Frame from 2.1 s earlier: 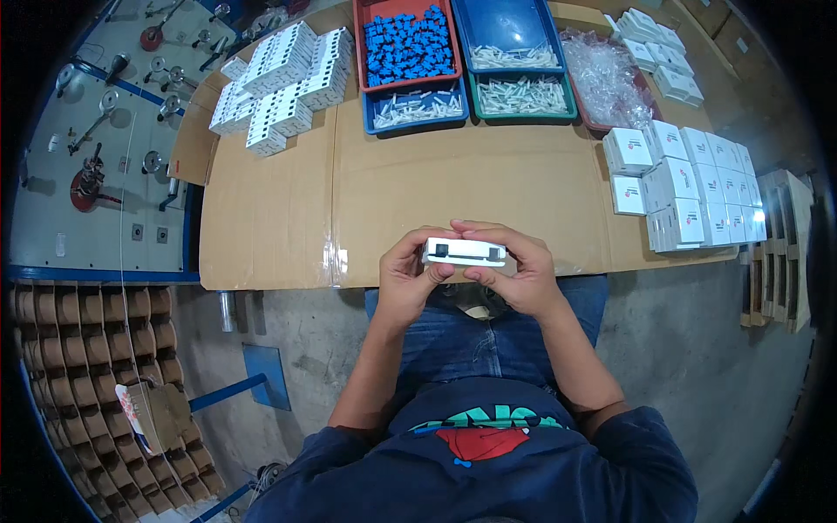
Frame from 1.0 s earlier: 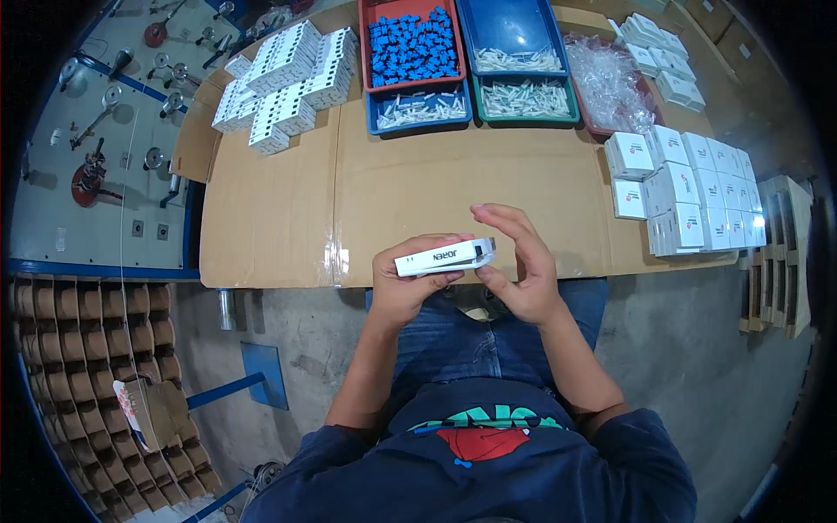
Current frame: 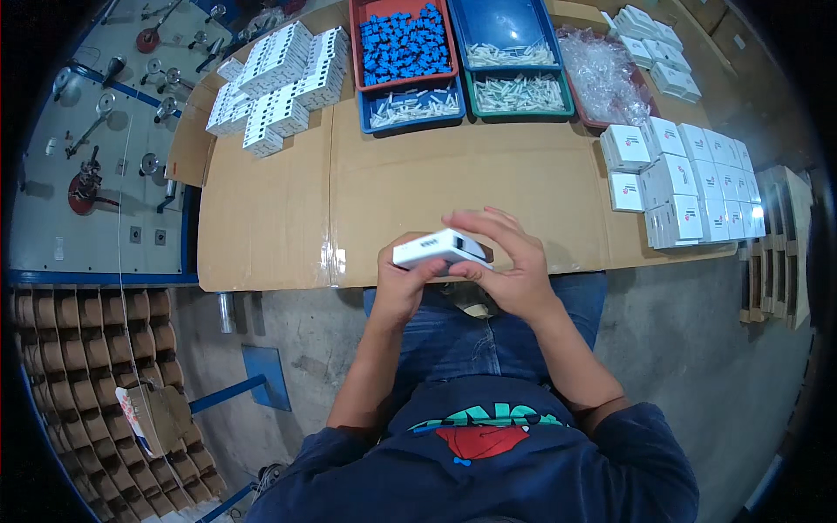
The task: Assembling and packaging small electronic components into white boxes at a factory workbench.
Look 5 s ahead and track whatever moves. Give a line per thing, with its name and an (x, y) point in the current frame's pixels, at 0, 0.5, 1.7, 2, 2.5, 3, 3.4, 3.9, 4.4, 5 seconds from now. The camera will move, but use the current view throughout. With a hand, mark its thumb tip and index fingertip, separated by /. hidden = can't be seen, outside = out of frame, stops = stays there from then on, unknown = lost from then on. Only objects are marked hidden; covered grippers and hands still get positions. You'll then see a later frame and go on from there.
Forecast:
white plastic case with two ports: (441, 250) (438, 255) (441, 253) (439, 252) (452, 244) (459, 251) (459, 252) (466, 250) stops
left hand: (442, 265)/(438, 238) (403, 266)/(421, 233) (433, 260)/(439, 239) (427, 261)/(437, 238) (429, 257)/(419, 203) (449, 267)/(442, 235) (446, 266)/(438, 237) (453, 270)/(444, 233) stops
right hand: (456, 266)/(459, 225) (450, 281)/(447, 231) (446, 275)/(446, 230) (446, 274)/(446, 229) (466, 265)/(462, 231) (473, 267)/(467, 239) (468, 270)/(464, 237) (470, 270)/(467, 235) stops

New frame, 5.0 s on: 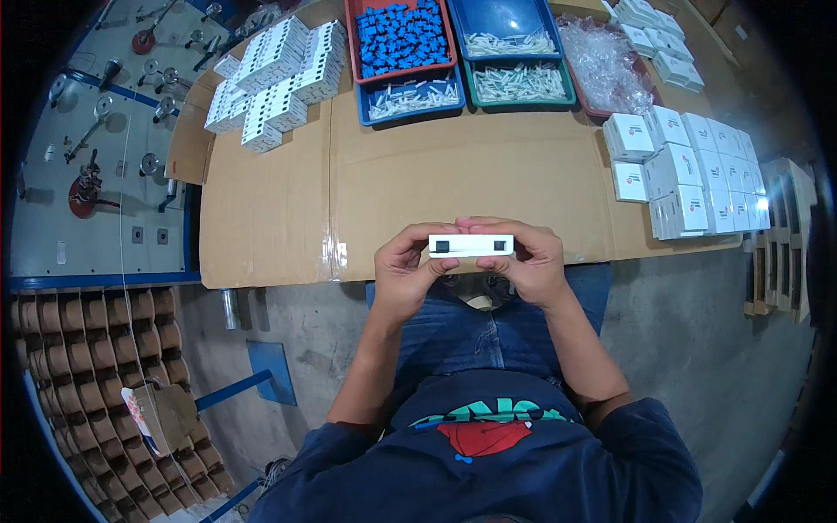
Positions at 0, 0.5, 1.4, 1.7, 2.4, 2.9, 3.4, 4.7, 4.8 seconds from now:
white plastic case with two ports: (471, 245) (465, 243) (469, 218) (467, 211) (488, 209) (503, 209) (507, 210) (284, 149) (281, 147)
left hand: (456, 262)/(447, 231) (450, 256)/(443, 229) (453, 229)/(446, 202) (454, 231)/(448, 206) (472, 247)/(465, 216) (382, 211)/(398, 214) (359, 209)/(348, 199) (373, 209)/(353, 199) (373, 211)/(352, 200)
right hand: (476, 264)/(471, 230) (473, 264)/(465, 230) (484, 237)/(482, 217) (484, 228)/(482, 209) (460, 230)/(493, 181) (497, 210)/(491, 198) (525, 192)/(488, 184) (289, 150)/(292, 138) (288, 150)/(290, 138)

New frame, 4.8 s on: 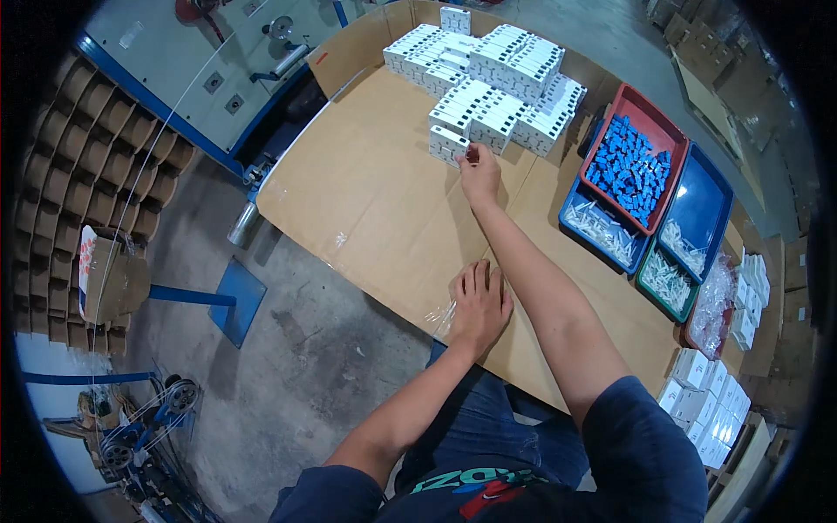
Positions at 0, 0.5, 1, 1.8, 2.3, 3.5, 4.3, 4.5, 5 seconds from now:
white plastic case with two ports: (449, 145) (448, 134) (442, 134) (436, 129) stops
left hand: (507, 293)/(495, 269) (507, 295)/(497, 268) (505, 298)/(495, 270) (501, 288)/(494, 265) (486, 282)/(477, 262) (632, 386)/(633, 376) (728, 353)/(714, 364) (725, 369)/(708, 376) (725, 376)/(711, 378)
right hand: (457, 157)/(468, 148) (455, 149)/(468, 144) (451, 146)/(466, 145) (569, 346)/(568, 342) (573, 364)/(571, 360) (651, 456)/(655, 453) (667, 458)/(671, 441) stops

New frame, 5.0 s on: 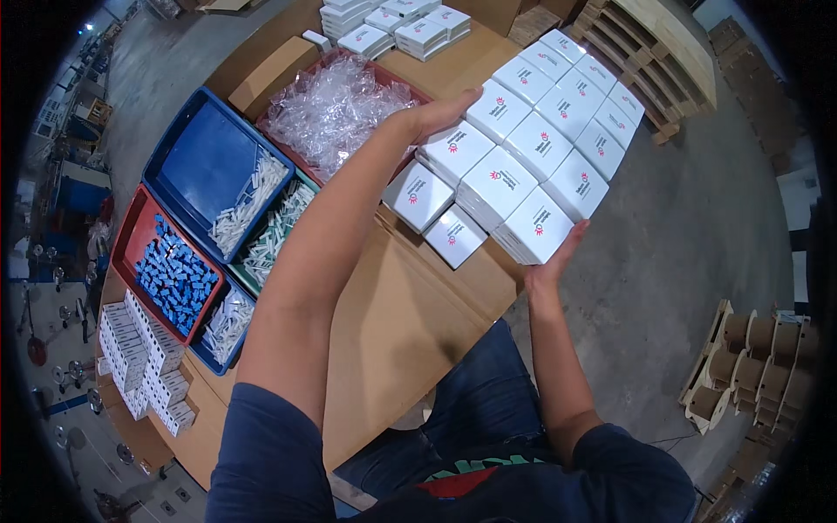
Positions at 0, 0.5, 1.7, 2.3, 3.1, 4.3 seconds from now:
block of six stacks of white cases: (513, 170) (513, 175) (502, 186) (486, 208) (487, 213) (485, 223)
white plastic case with red logo: (455, 237) (455, 237) (448, 252) (428, 274) (432, 277) (433, 288)
short stack of white cases: (417, 196) (417, 196) (402, 221) (380, 245) (380, 253) (382, 255)
left hand: (485, 91)/(489, 109) (483, 97)/(488, 118) (471, 101)/(475, 126) (455, 123)/(461, 146) (454, 124)/(453, 148) (356, 279)/(338, 264)
right hand: (588, 225)/(568, 201) (587, 230)/(568, 207) (576, 236)/(555, 211) (557, 260)/(539, 235) (552, 262)/(549, 239) (439, 324)/(432, 314)

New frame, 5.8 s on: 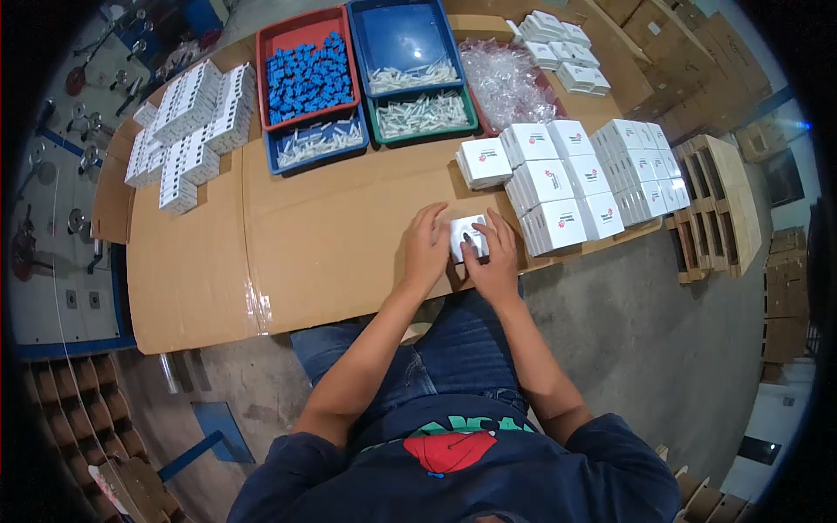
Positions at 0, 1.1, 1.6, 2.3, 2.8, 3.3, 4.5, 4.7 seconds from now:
white plastic case with red logo: (468, 238) (457, 236) (454, 233) (412, 265) (402, 272) (407, 265) stops
left hand: (448, 219)/(446, 205) (516, 192)/(502, 198) (388, 268)/(403, 265) (396, 246)/(424, 239) (377, 248)/(399, 229) (352, 244)/(413, 242) (388, 251)/(418, 244) (393, 254)/(421, 247)
right hand: (462, 250)/(473, 227) (436, 267)/(456, 229) (447, 256)/(459, 222) (419, 298)/(419, 246) (417, 280)/(412, 242) (414, 294)/(406, 253) (401, 288)/(395, 242) (407, 285)/(398, 243)

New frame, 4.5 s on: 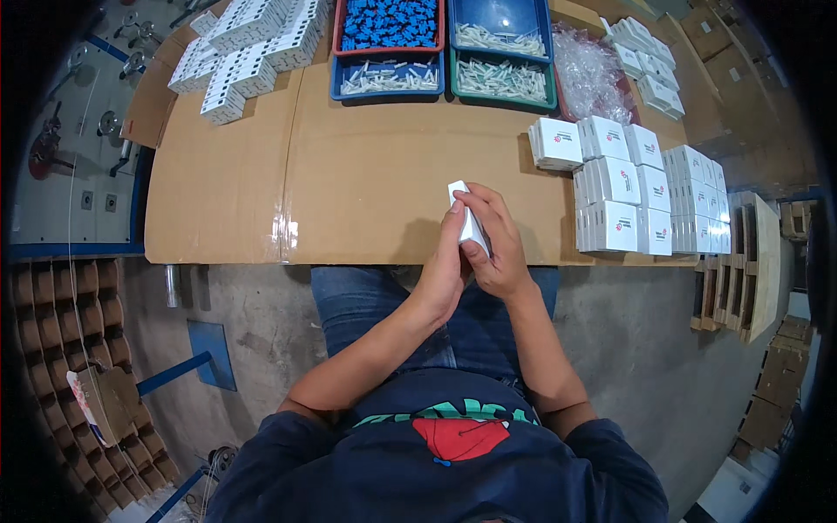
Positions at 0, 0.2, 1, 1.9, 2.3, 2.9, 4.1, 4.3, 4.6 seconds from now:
left hand: (452, 202)/(480, 205) (455, 208)/(482, 209) (456, 208)/(485, 211) (455, 210)/(484, 216) (455, 211)/(484, 217) (455, 214)/(478, 216) (485, 243)/(439, 187) (485, 252)/(438, 182) (443, 204)/(459, 188)
right hand: (459, 245)/(460, 195) (465, 244)/(464, 198) (470, 240)/(462, 200) (472, 238)/(462, 202) (475, 238)/(462, 203) (479, 239)/(461, 203) (500, 206)/(481, 179) (484, 220)/(466, 186) (486, 235)/(471, 189)

